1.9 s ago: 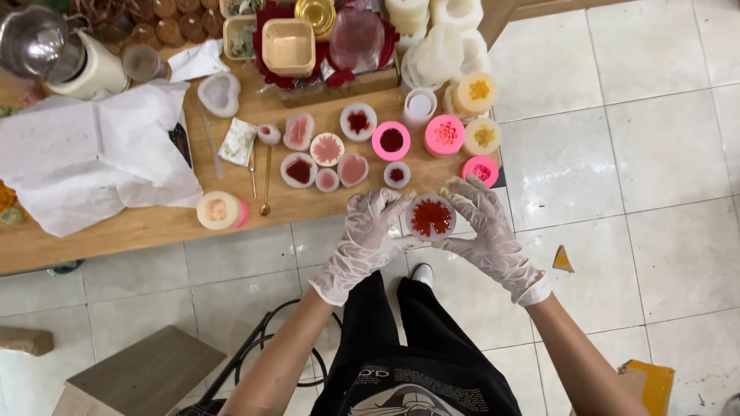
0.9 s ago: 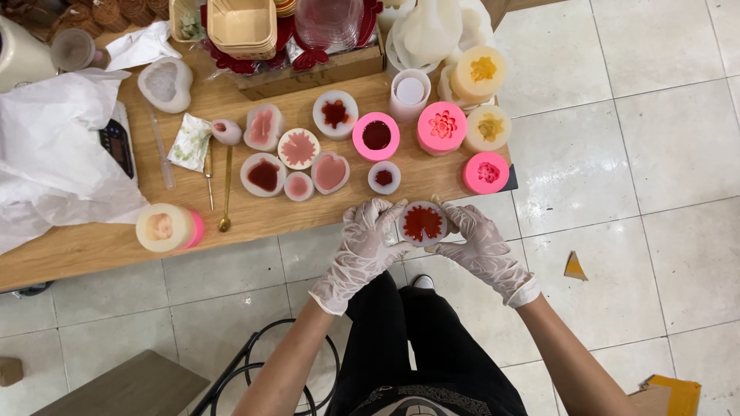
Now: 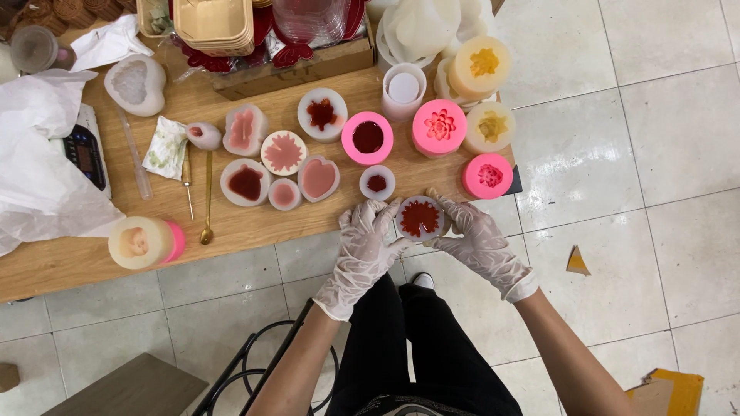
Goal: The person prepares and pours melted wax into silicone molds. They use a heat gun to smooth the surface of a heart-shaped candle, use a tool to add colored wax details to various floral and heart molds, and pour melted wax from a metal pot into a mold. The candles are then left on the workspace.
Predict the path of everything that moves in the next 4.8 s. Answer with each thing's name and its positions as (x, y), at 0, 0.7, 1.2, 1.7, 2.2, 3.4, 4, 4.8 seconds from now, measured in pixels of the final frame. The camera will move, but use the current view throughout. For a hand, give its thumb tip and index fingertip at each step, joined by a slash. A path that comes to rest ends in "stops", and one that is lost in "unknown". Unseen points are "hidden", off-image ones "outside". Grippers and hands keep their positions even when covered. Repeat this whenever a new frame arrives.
round flower mold with red wax: (420, 218) (416, 207) (416, 199) (420, 195) (407, 186) stops
heart mold with pink wax: (318, 178) (318, 178) (318, 178) (318, 178) (318, 178) (318, 178) (304, 180) (304, 186)
left hand: (410, 248)/(396, 200) (412, 233)/(391, 194) (415, 226)/(391, 196) (420, 222)/(395, 202) (421, 222)/(397, 206) (323, 287)/(302, 273) (159, 250)/(147, 231) (121, 219)/(125, 200)
right hand: (427, 246)/(431, 191) (427, 235)/(436, 181) (426, 224)/(442, 187) (433, 219)/(444, 204) (429, 216)/(439, 210) (399, 274)/(396, 265) (306, 205)/(339, 159) (305, 201)/(338, 164)

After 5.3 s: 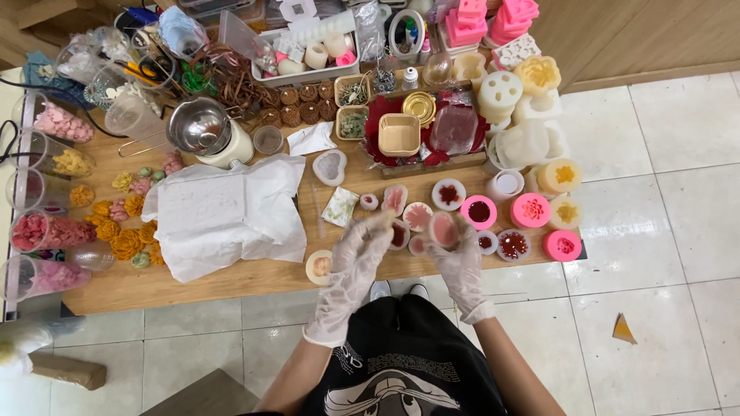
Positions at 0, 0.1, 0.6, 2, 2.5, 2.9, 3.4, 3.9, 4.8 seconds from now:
heart mold with pink wax: (444, 230) (430, 224) (380, 237) (425, 249) (425, 251) (417, 255) (329, 262) (89, 270) outside
left hand: (385, 234)/(389, 214) (376, 211)/(396, 198) (354, 204)/(407, 191) (396, 217)/(447, 199) (397, 219)/(437, 202) (392, 222)/(441, 206) (307, 238)/(349, 212) (96, 263)/(121, 227) outside
right hand: (424, 240)/(456, 212) (416, 246)/(451, 202) (390, 285)/(392, 229) (460, 309)/(463, 235) (490, 305)/(508, 237) (532, 275)/(508, 278) (442, 238)/(436, 224) (269, 182)/(272, 185) outside

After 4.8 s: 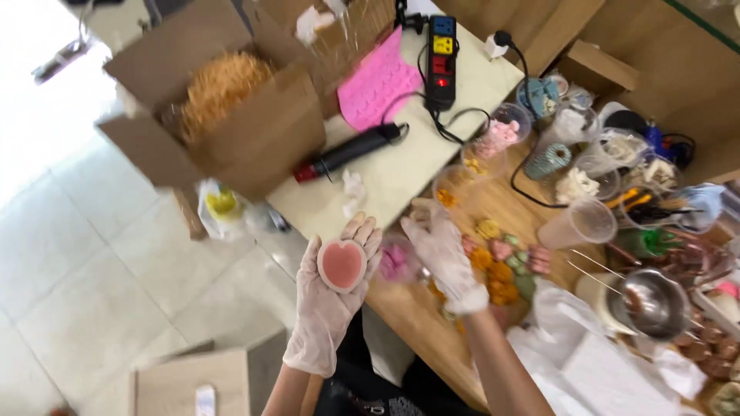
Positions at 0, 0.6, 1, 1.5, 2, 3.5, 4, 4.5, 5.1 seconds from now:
heart mold with pink wax: (342, 266) (294, 195) (303, 174) (387, 190) (413, 222) (392, 218) (374, 215) (377, 206) (356, 200)
black heat gun with red nozzle: (349, 151) (374, 156) (464, 137) (539, 186) (566, 168) (609, 191) (548, 178) (536, 183) (470, 178)
left hand: (316, 241)/(361, 221) (276, 163)/(326, 163) (288, 136)/(340, 140) (378, 155)/(422, 161) (405, 190)/(443, 198) (386, 185)/(429, 194) (366, 179)/(413, 182) (363, 171)/(409, 175) (339, 167)/(381, 161)
right hand: (407, 223)/(417, 208) (393, 130)/(393, 134) (528, 103)/(483, 102) (642, 155)/(564, 149) (668, 163)/(593, 145) (733, 178)/(640, 156) (648, 167)/(566, 157) (635, 163)/(556, 156) (545, 139)/(486, 148)

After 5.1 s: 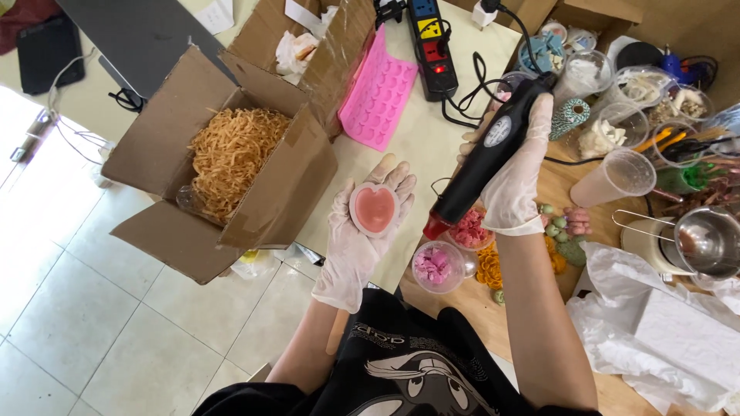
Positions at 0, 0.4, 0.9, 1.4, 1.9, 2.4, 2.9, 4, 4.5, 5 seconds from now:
heart mold with pink wax: (375, 208) (391, 206) (424, 215) (422, 216) (423, 211) (427, 211) (421, 208) (340, 212) (328, 199) (473, 235)
black heat gun with red nozzle: (486, 156) (537, 125) (554, 124) (585, 121) (564, 132) (567, 133) (568, 124) (385, 143) (341, 166) (341, 166)
left hand: (349, 181)/(388, 161) (368, 181)/(404, 169) (415, 196)/(434, 192) (405, 189)/(443, 185) (404, 183)/(431, 182) (413, 184)/(444, 184) (406, 181)/(443, 178) (307, 187)/(353, 166) (307, 184)/(348, 161) (455, 192)/(511, 194)
right hand: (558, 98)/(494, 121) (635, 97)/(546, 91) (623, 115)/(547, 96) (653, 111)/(569, 84) (618, 115)/(540, 93) (633, 112)/(550, 89) (637, 93)/(548, 77) (387, 111)/(394, 126) (356, 149)/(378, 139) (488, 272)/(548, 216)

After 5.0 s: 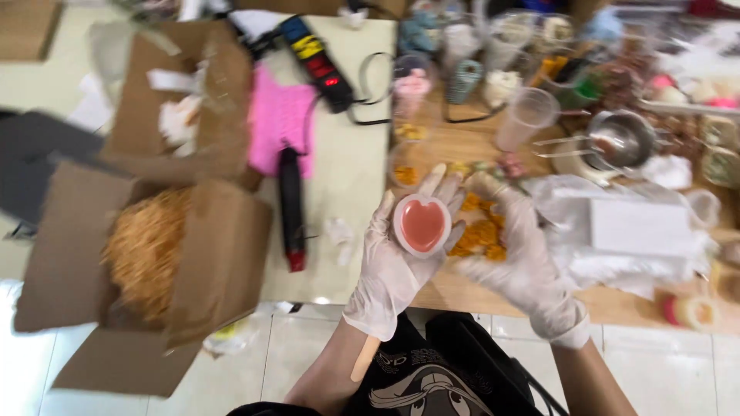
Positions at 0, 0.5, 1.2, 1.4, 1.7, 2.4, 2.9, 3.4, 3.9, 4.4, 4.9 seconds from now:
heart mold with pink wax: (422, 225) (592, 262) (644, 273) (644, 260) (621, 242) (612, 239) (608, 237) (606, 234) (608, 235) (600, 237) (600, 237)
left hand: (388, 192)/(441, 172) (616, 229)/(669, 228) (678, 237)/(690, 235) (687, 237)/(664, 219) (648, 251)/(657, 213) (639, 247)/(649, 207) (632, 250)/(646, 202) (634, 246)/(639, 201) (630, 242)/(637, 203) (640, 248)/(638, 201) (640, 249)/(639, 205)
right hand: (449, 254)/(481, 179) (620, 305)/(700, 243) (695, 296)/outside (684, 283)/(733, 243) (650, 259)/(697, 222) (640, 256)/(683, 219) (637, 255)/(677, 221) (637, 257)/(672, 224) (639, 255)/(680, 223) (652, 255)/(678, 220) (651, 254)/(673, 226)

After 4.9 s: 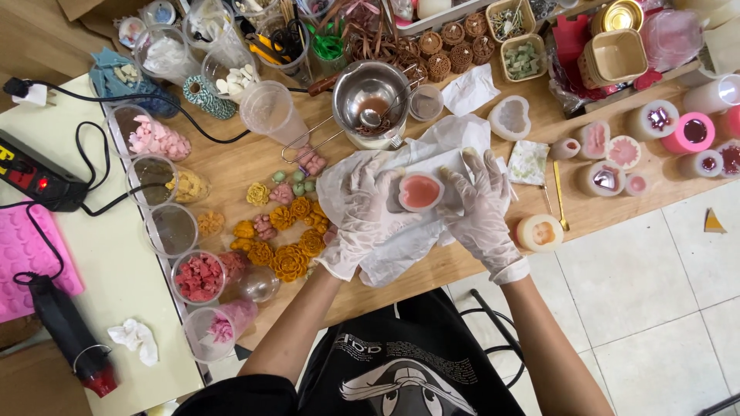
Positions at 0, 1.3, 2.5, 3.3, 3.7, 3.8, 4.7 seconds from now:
left hand: (418, 220)/(399, 173) (399, 241)/(365, 185) (404, 244)/(378, 187) (420, 234)/(386, 182) (417, 233)/(381, 187) (414, 237)/(380, 188) (433, 229)/(406, 179)
right hand: (442, 212)/(447, 175) (506, 201)/(531, 153) (520, 207)/(544, 172) (535, 180)/(558, 151) (547, 178)/(571, 159) (553, 180)/(577, 164) (506, 210)/(508, 174)

